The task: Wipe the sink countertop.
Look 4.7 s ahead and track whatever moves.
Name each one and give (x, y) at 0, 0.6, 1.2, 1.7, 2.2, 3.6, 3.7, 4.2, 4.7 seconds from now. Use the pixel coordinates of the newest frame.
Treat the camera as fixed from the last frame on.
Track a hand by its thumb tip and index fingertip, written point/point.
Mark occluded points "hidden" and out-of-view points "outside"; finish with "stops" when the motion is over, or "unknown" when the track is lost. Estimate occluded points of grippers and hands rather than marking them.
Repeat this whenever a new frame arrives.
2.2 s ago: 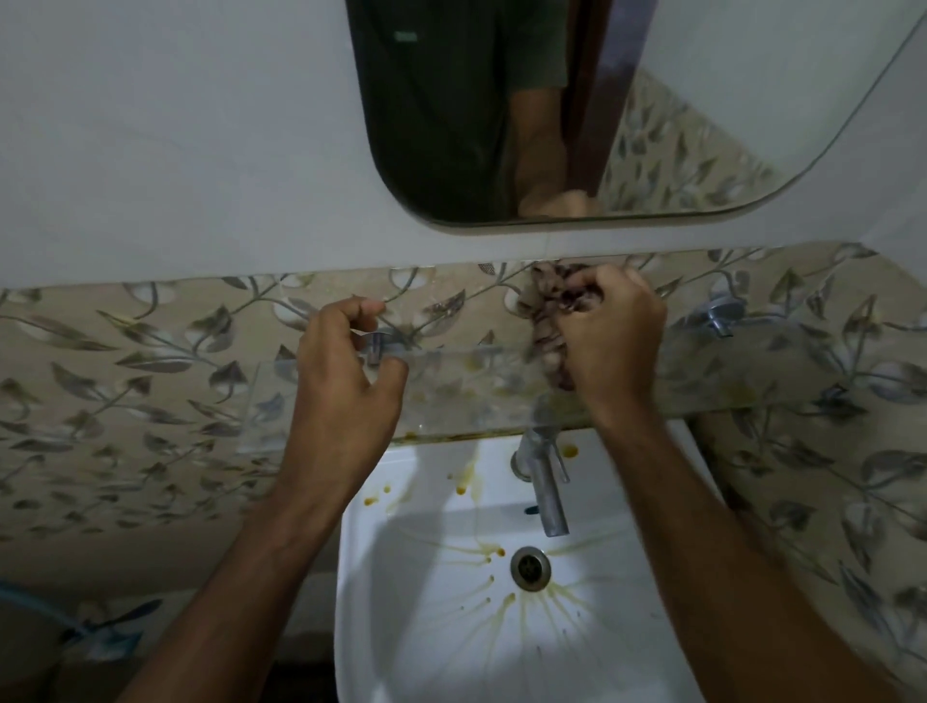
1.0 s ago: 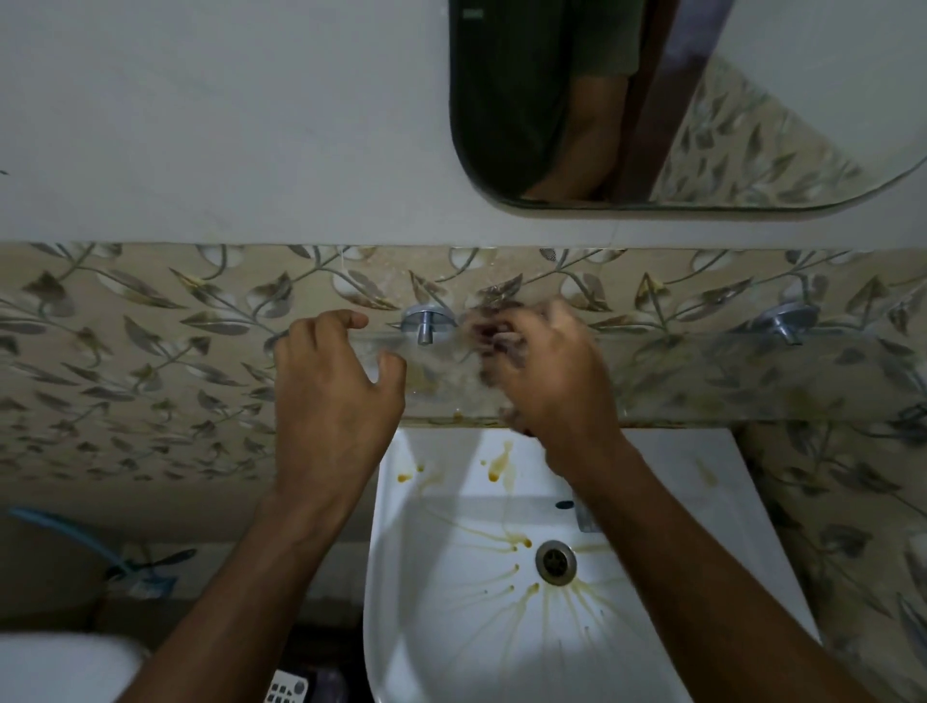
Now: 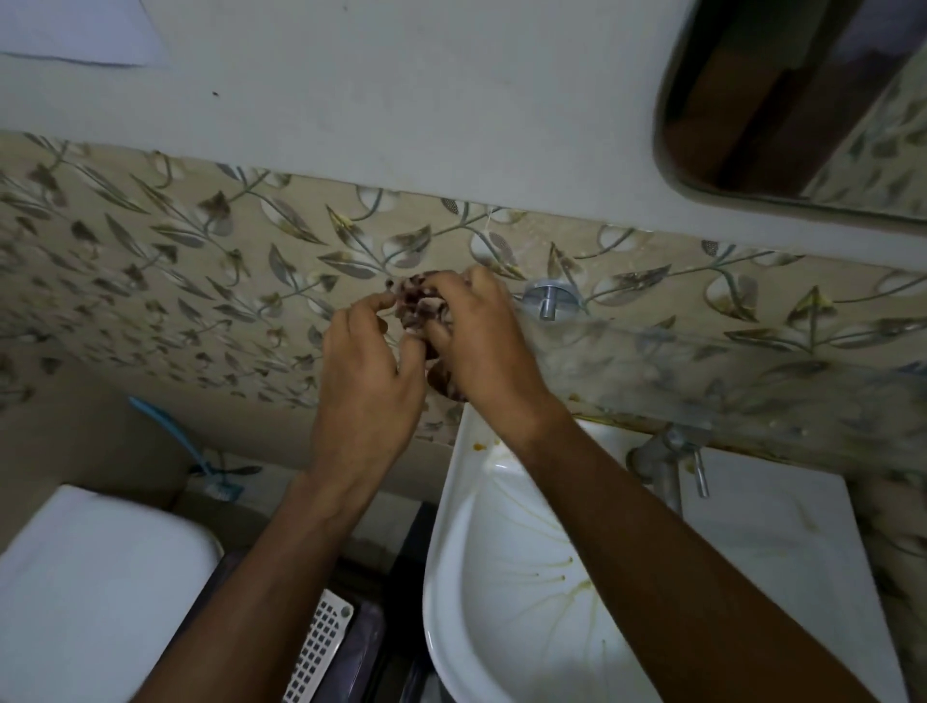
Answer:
maroon checked cloth: (424, 319) (439, 317) (618, 357) (673, 354) (772, 379) outside outside outside outside
left hand: (408, 326)/(395, 294) (418, 319)/(410, 295) (540, 327)/(532, 295) (669, 341)/(649, 304) (750, 353)/(728, 317) outside/(905, 358) (924, 407)/(901, 355) (909, 389)/(884, 342) (829, 380)/(817, 342)
right hand: (430, 322)/(425, 285) (442, 334)/(443, 289) (628, 383)/(639, 340) (696, 366)/(697, 335) (800, 388)/(801, 355) outside outside outside outside

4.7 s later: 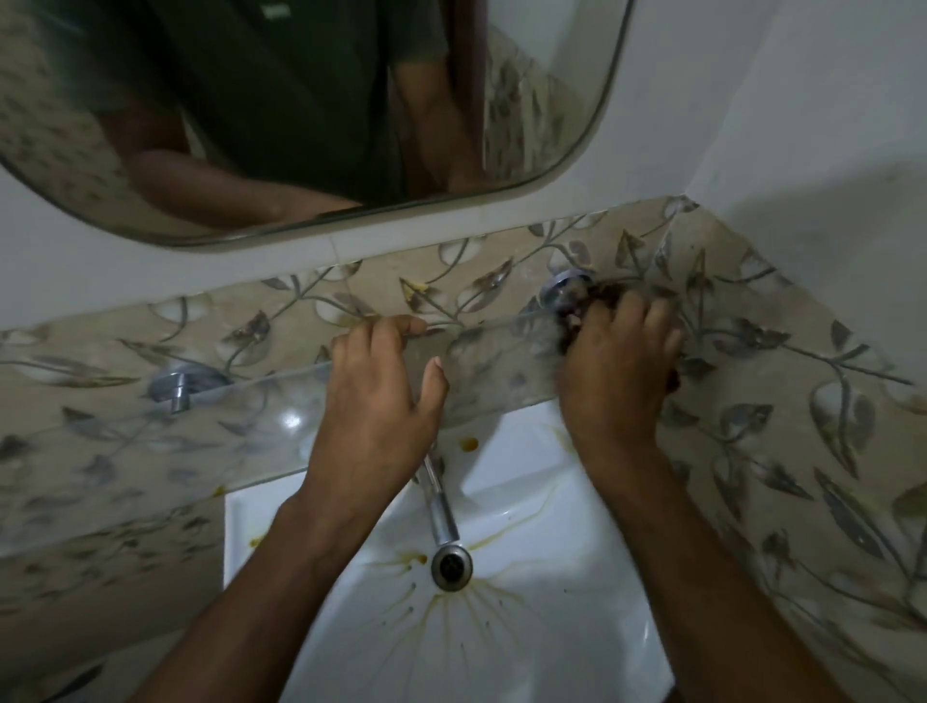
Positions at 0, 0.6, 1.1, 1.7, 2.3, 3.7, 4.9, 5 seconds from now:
maroon checked cloth: (582, 307) (450, 333) (454, 335) (418, 336) (367, 344) (606, 311) (380, 361) (327, 386)
left hand: (433, 361)/(419, 328) (305, 378)/(298, 339) (257, 387)/(252, 346) (172, 419)/(173, 375) (304, 387)/(305, 351) (521, 358)/(516, 334) (259, 405)/(259, 377) (248, 409)/(248, 379)
right hand: (603, 332)/(604, 324) (462, 348)/(467, 324) (452, 352)/(461, 321) (429, 360)/(418, 341) (334, 363)/(369, 327) (565, 339)/(600, 320) (367, 381)/(392, 315) (316, 398)/(335, 340)

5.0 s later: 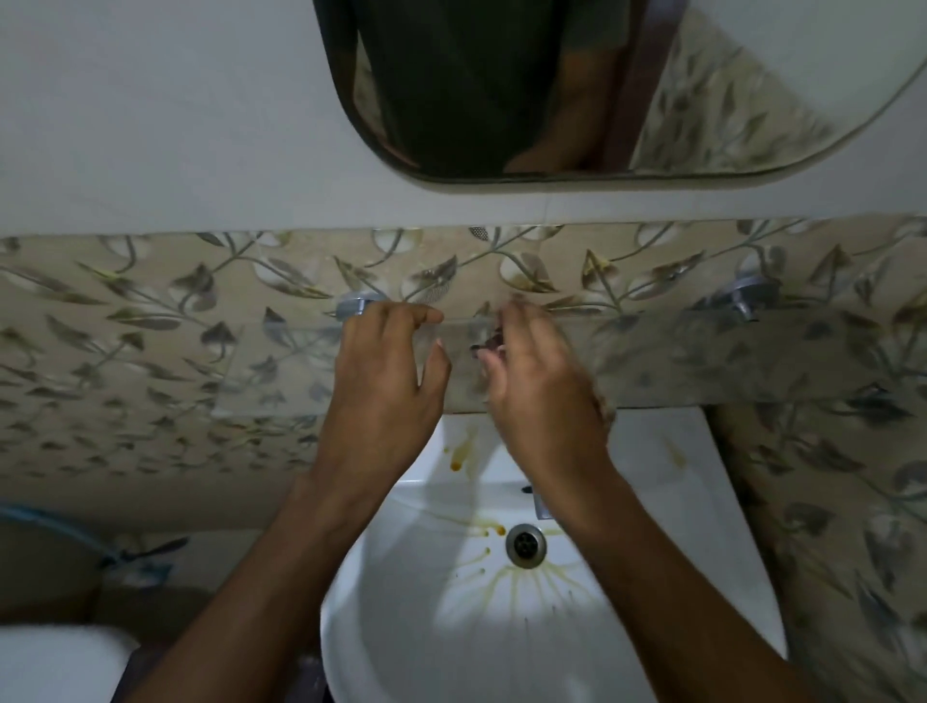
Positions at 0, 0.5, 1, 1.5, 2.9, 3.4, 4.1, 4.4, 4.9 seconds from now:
maroon checked cloth: (495, 339) (449, 352) (390, 358) (293, 362) (422, 350) (472, 356) (799, 332) (794, 335) (787, 328)
left hand: (435, 342)/(432, 316) (322, 354)/(335, 330) (235, 373)/(241, 348) (179, 412)/(176, 365) (316, 352)/(320, 320) (436, 342)/(445, 305) (678, 370)/(697, 331) (679, 368)/(699, 331) (601, 337)/(617, 301)
right hand: (486, 348)/(511, 298) (444, 357)/(467, 307) (387, 364)/(414, 318) (304, 374)/(313, 316) (431, 356)/(442, 307) (483, 361)/(498, 309) (837, 335)/(856, 320) (796, 354)/(857, 340) (836, 335)/(854, 326)

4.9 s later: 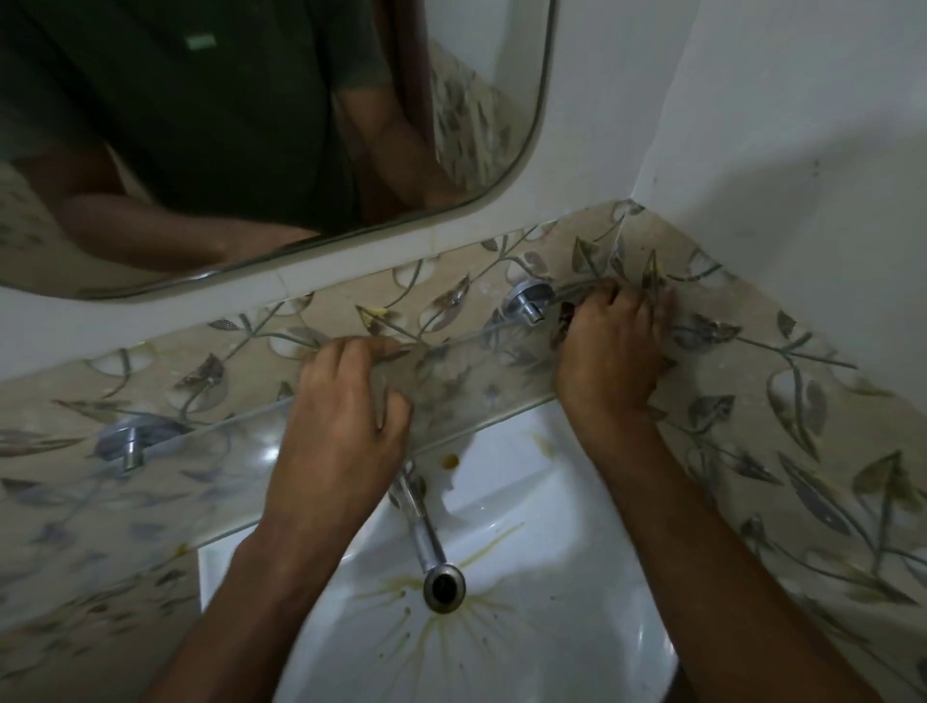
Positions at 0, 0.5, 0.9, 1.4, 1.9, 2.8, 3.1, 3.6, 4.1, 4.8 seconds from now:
maroon checked cloth: (568, 319) (482, 365) (249, 464) (142, 500) (3, 580) outside (22, 603) (165, 532) (222, 507) (370, 434)
left hand: (393, 389)/(397, 349) (258, 437)/(253, 393) (150, 498)/(149, 446) (46, 570)/(37, 509) outside outside (17, 669)/outside (79, 653)/(25, 632) (178, 636)/(163, 569) (295, 587)/(295, 516)
right hand: (600, 317)/(617, 301) (475, 351)/(484, 313) (243, 469)/(244, 409) (150, 504)/(154, 437) outside/(6, 496) outside (38, 595)/(25, 529) (160, 518)/(168, 453) (232, 494)/(231, 436) (374, 427)/(379, 375)

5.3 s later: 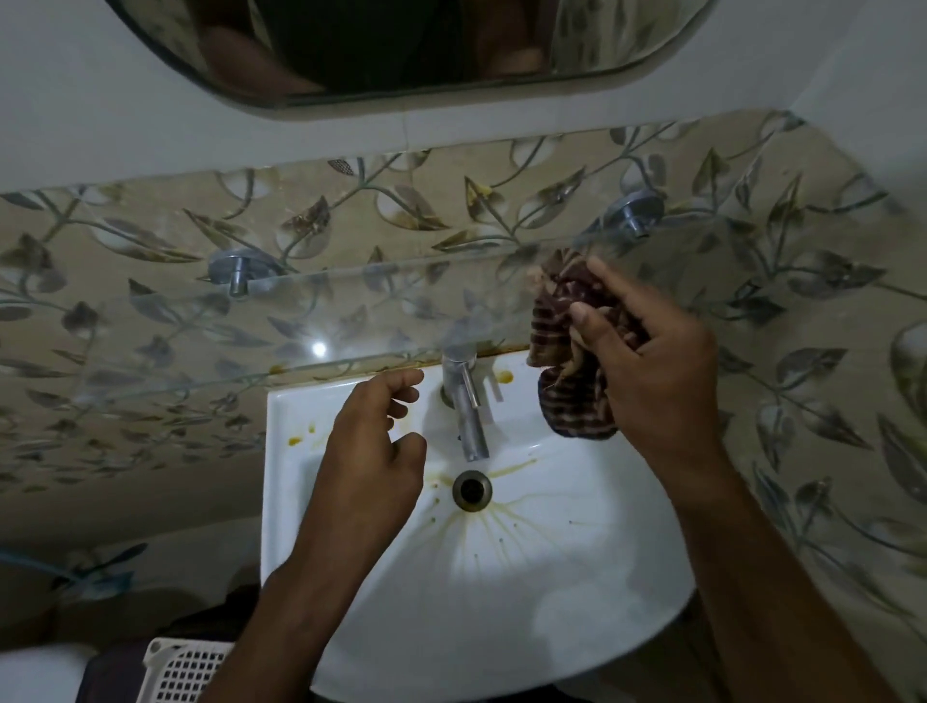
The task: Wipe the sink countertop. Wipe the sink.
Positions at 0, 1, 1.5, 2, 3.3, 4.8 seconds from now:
maroon checked cloth: (575, 351) (459, 506) (397, 518) (276, 434) (410, 381) (271, 449)
left hand: (402, 440)/(421, 376) (325, 494)/(326, 463) (271, 547)/(263, 510) (248, 509)/(240, 472) (308, 468)/(290, 426) (253, 516)/(225, 471)
right hand: (577, 307)/(596, 257) (454, 453)/(444, 411) (385, 461)/(383, 435) (270, 412)/(291, 394) (415, 420)/(422, 386) (291, 460)/(273, 429)

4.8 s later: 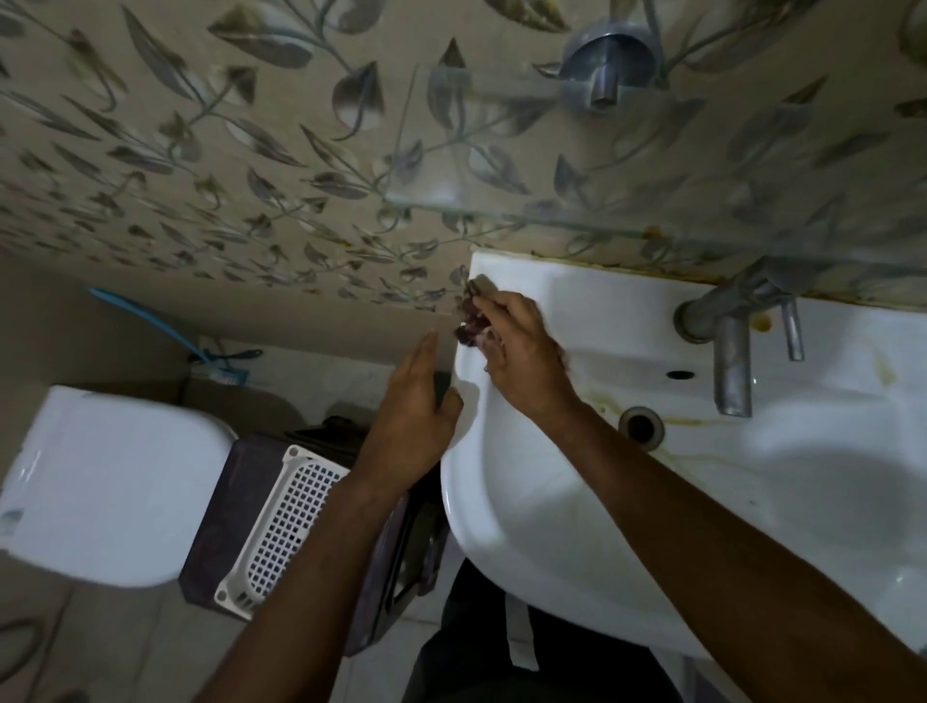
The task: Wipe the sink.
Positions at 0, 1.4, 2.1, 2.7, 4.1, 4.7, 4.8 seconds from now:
maroon checked cloth: (474, 319) (456, 437) (506, 564) (542, 566) (787, 618) (915, 543) outside
left hand: (452, 386)/(428, 328) (420, 463)/(422, 420) (460, 501)/(448, 462) (499, 559)/(476, 518) (822, 672)/(821, 630) outside outside
right hand: (491, 338)/(481, 297) (468, 451)/(456, 416) (499, 575)/(489, 543) (535, 581)/(531, 539) (800, 626)/(793, 591) (918, 565)/outside outside

